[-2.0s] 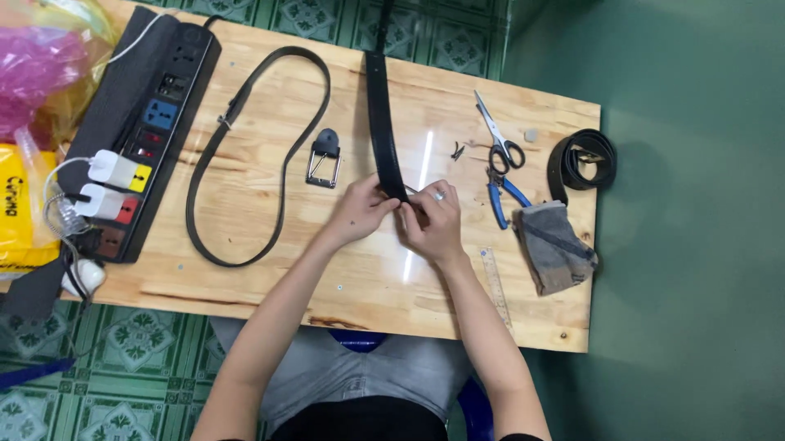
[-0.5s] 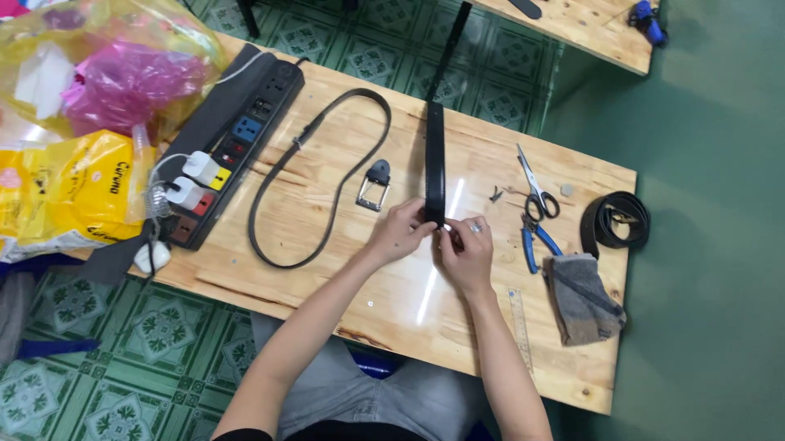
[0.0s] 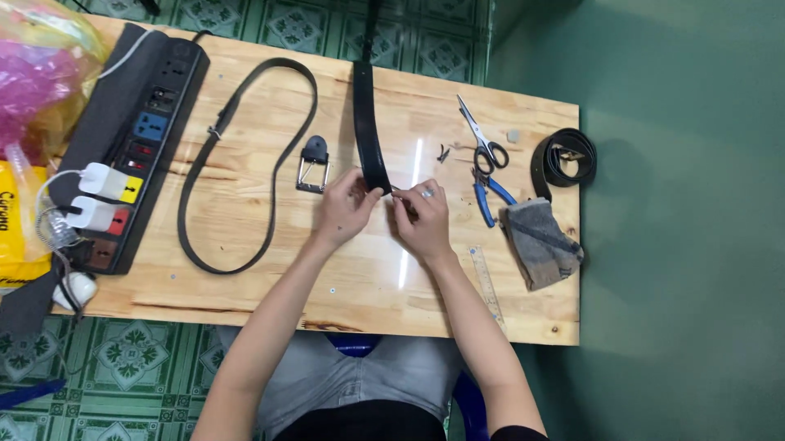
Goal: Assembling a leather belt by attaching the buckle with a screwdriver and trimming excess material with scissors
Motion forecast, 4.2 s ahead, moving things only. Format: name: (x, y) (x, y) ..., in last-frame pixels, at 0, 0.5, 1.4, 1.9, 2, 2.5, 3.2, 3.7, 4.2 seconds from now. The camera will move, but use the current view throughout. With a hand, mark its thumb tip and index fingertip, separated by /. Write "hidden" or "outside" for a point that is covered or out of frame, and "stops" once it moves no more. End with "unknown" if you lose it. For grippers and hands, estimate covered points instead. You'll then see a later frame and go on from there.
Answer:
wide black leather belt strap: (365, 127) (357, 122) (355, 119) (360, 126) (361, 124) (359, 126) (359, 128) (382, 138) (387, 141)
black-handled scissors: (481, 138) (481, 138) (484, 140) (445, 167) (447, 165) (422, 187) (441, 176) (428, 181) (441, 184)
small green-handled screwdriver: (406, 200) (468, 197) stops
left hand: (382, 188)/(374, 181) (358, 180)/(357, 166) (358, 176)/(355, 164) (361, 180)/(358, 167) (363, 180)/(361, 166) (361, 186)/(359, 171) (359, 185)/(358, 170) (382, 205)/(380, 187) (395, 218)/(387, 198)
right hand: (395, 196)/(393, 197) (466, 171)/(468, 161) (491, 162)/(498, 160) (420, 182)/(435, 181) (427, 179)/(439, 182) (395, 197)/(417, 193) (438, 192)/(451, 186) (410, 193)/(411, 198) (399, 199)/(412, 198)

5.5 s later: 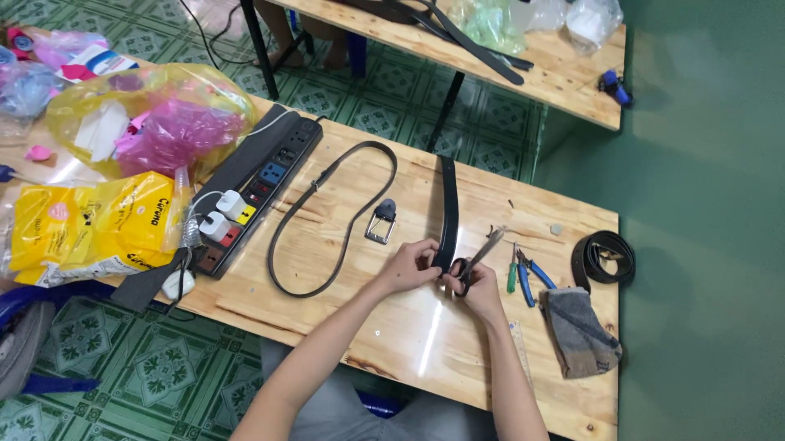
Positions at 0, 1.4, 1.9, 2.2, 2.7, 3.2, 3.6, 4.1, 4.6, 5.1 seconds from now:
wide black leather belt strap: (450, 212) (451, 211) (451, 210) (451, 209) (451, 209) (451, 208) (451, 208) (453, 210) (448, 206) (437, 198)
black-handled scissors: (476, 258) (469, 255) (468, 257) (466, 255) (464, 256) (463, 259) (462, 259) (489, 267) (488, 274) (469, 253)
left hand: (437, 271)/(438, 259) (438, 266)/(439, 255) (438, 266)/(439, 256) (437, 267)/(438, 256) (437, 267)/(437, 255) (437, 267)/(438, 255) (438, 268)/(439, 254) (452, 279)/(460, 234) (454, 283)/(456, 251) (431, 238)/(437, 229)
right hand: (436, 281)/(449, 276) (440, 273)/(449, 268) (440, 274)/(449, 270) (439, 274)/(449, 271) (437, 273)/(447, 271) (439, 274)/(448, 270) (437, 273)/(446, 269) (449, 272)/(462, 270) (448, 275)/(461, 274) (456, 259)/(471, 271)

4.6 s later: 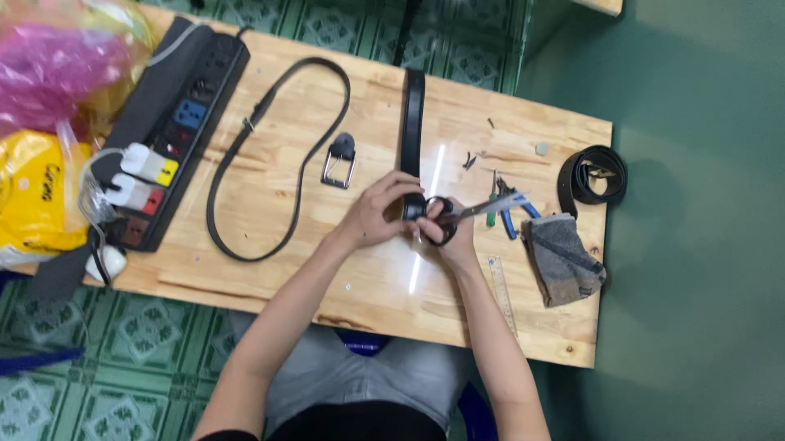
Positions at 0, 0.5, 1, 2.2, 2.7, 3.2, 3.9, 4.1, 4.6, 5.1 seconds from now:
wide black leather belt strap: (412, 137) (397, 129) (386, 122) (380, 127) (376, 126) (375, 126) (382, 125) (385, 128) (381, 126) (378, 125)
black-handled scissors: (464, 213) (442, 190) (433, 204) (435, 206) (438, 205) (437, 204) (437, 209) (444, 200) (436, 207) (440, 208)
left hand: (422, 233)/(424, 193) (394, 180)/(400, 168) (384, 168)/(388, 164) (393, 175)/(393, 180) (390, 177)/(389, 181) (391, 178)/(390, 181) (388, 182)/(393, 190) (392, 184)/(398, 193) (389, 177)/(395, 181) (387, 180)/(391, 184)
right hand: (418, 219)/(434, 216) (427, 199)/(445, 210) (445, 224)/(448, 225) (453, 220)/(462, 222) (456, 216)/(463, 220) (455, 217)/(463, 218) (453, 215)/(459, 224) (458, 218)/(461, 223) (454, 215)/(460, 220) (462, 211)/(465, 223)

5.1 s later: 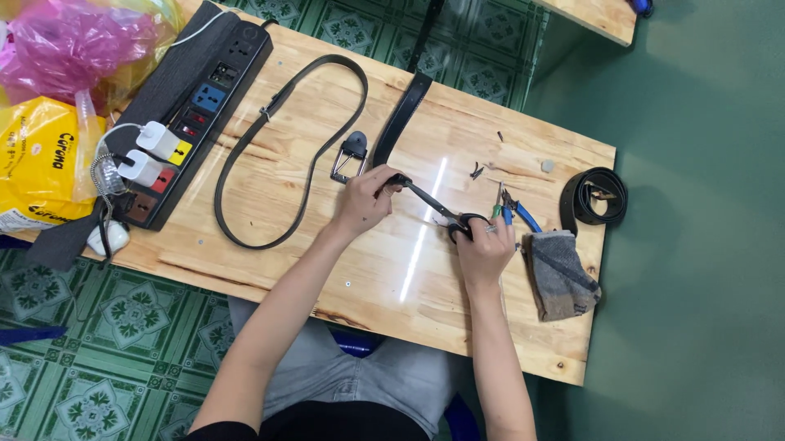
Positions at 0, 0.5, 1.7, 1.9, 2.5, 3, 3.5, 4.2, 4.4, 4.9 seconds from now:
left hand: (399, 180)/(402, 184) (406, 184)/(411, 186) (402, 179)/(410, 178) (403, 178)/(412, 175) (406, 183)/(414, 179) (405, 183)/(405, 163) (400, 179)/(379, 199) (372, 158)/(397, 186) (369, 154)/(393, 165) (389, 176)/(394, 163)
right hand: (466, 219)/(469, 230) (465, 226)/(469, 226) (463, 223)/(469, 228) (460, 224)/(465, 226) (466, 225)/(470, 231) (468, 224)/(474, 226) (462, 228)/(469, 225) (454, 231)/(459, 228) (452, 233)/(456, 229) (447, 234)/(450, 230)

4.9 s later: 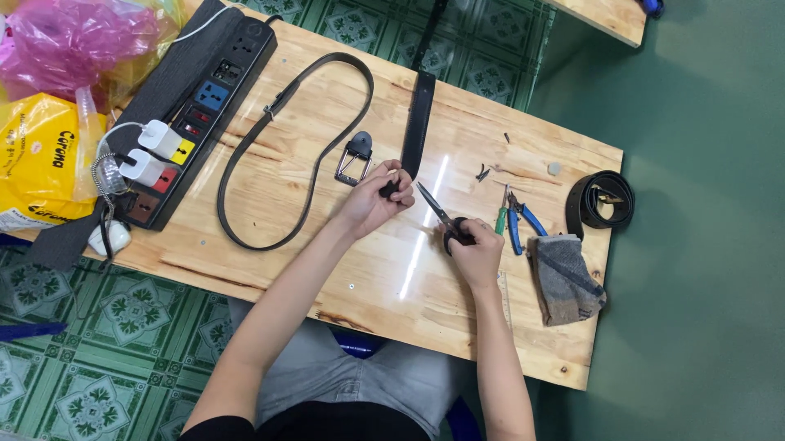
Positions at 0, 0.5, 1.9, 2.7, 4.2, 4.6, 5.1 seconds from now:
black-handled scissors: (443, 217) (434, 221) (461, 211) (456, 208) (447, 206) stops
left hand: (396, 177)/(400, 164) (384, 163)/(389, 159) (406, 178)/(411, 172) (413, 176)/(415, 171) (406, 188)/(410, 174) stops
right hand: (453, 237)/(457, 232) (448, 242)/(451, 236) (456, 229)/(461, 232) (463, 230)/(481, 215) (451, 232)/(472, 212) stops

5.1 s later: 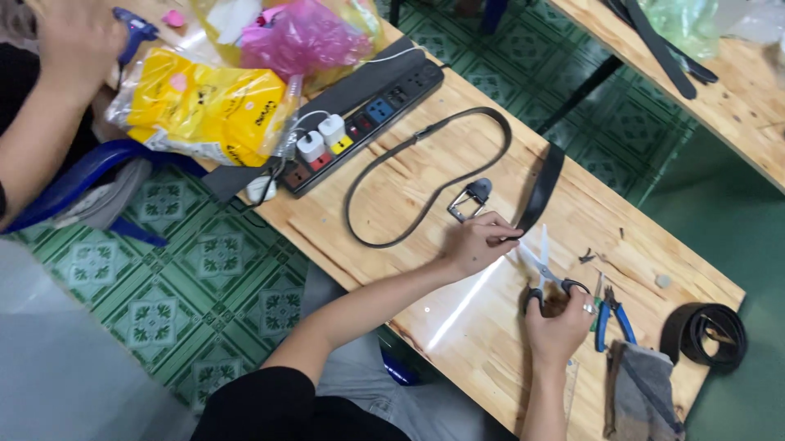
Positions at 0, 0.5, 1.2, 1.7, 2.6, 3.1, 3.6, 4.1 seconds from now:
right hand: (540, 297)/(567, 286) (540, 296)/(566, 285) (538, 300)/(555, 298) (538, 297)/(558, 294) (539, 299)/(561, 286) (531, 300)/(567, 286) (537, 297)/(567, 286) (563, 291)/(570, 292)

